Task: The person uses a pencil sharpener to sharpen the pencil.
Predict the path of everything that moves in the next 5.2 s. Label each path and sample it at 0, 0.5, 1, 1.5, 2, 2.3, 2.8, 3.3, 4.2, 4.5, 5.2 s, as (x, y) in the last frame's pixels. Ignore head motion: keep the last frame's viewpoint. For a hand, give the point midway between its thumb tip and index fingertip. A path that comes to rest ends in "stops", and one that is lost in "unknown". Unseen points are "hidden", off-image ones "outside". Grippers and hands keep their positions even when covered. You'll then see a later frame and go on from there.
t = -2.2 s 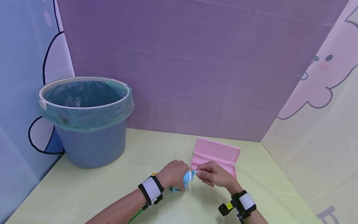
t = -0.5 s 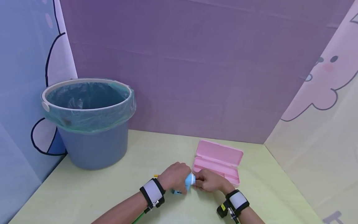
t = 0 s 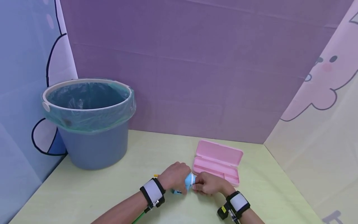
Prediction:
right hand: (192, 185) (193, 189) (193, 191) (195, 193) (195, 192) (196, 192) (198, 187) (198, 181) (197, 170) (196, 170) (193, 169)

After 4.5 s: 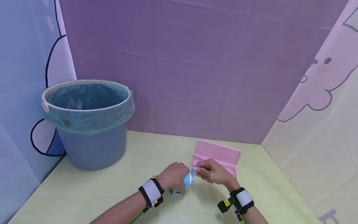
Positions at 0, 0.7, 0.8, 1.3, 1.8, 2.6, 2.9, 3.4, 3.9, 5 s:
right hand: (194, 169) (191, 169) (190, 171) (191, 176) (192, 184) (191, 190) (192, 190) (193, 192) (194, 191) (196, 185)

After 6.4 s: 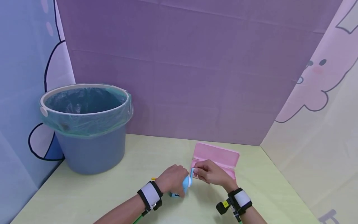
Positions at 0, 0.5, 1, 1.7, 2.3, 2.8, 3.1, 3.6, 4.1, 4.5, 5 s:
right hand: (192, 170) (188, 173) (190, 181) (190, 191) (192, 195) (194, 193) (194, 190) (195, 182) (193, 173) (192, 170) (189, 173)

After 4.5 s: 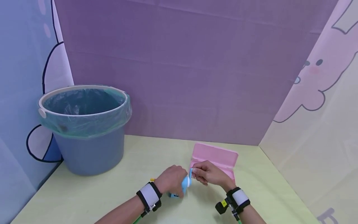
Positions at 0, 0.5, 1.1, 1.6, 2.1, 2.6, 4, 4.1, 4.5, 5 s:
right hand: (191, 171) (188, 174) (188, 186) (189, 193) (192, 193) (193, 185) (188, 175) (188, 176) (188, 184) (189, 190)

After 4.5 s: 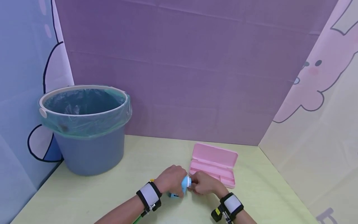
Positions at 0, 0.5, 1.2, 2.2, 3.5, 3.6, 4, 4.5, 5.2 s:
right hand: (188, 183) (189, 190) (190, 195) (192, 188) (191, 171) (191, 170) (189, 171) (188, 181) (189, 195)

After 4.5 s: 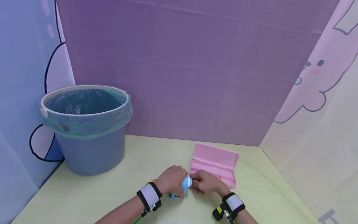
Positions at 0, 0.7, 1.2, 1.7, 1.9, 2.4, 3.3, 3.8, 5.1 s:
left hand: (182, 186) (181, 186) (181, 186) (182, 186) (182, 186) (183, 186) (183, 185) (183, 186) (186, 178)
right hand: (188, 181) (189, 195) (191, 196) (193, 190) (194, 188) (193, 183) (191, 171) (189, 175) (192, 180)

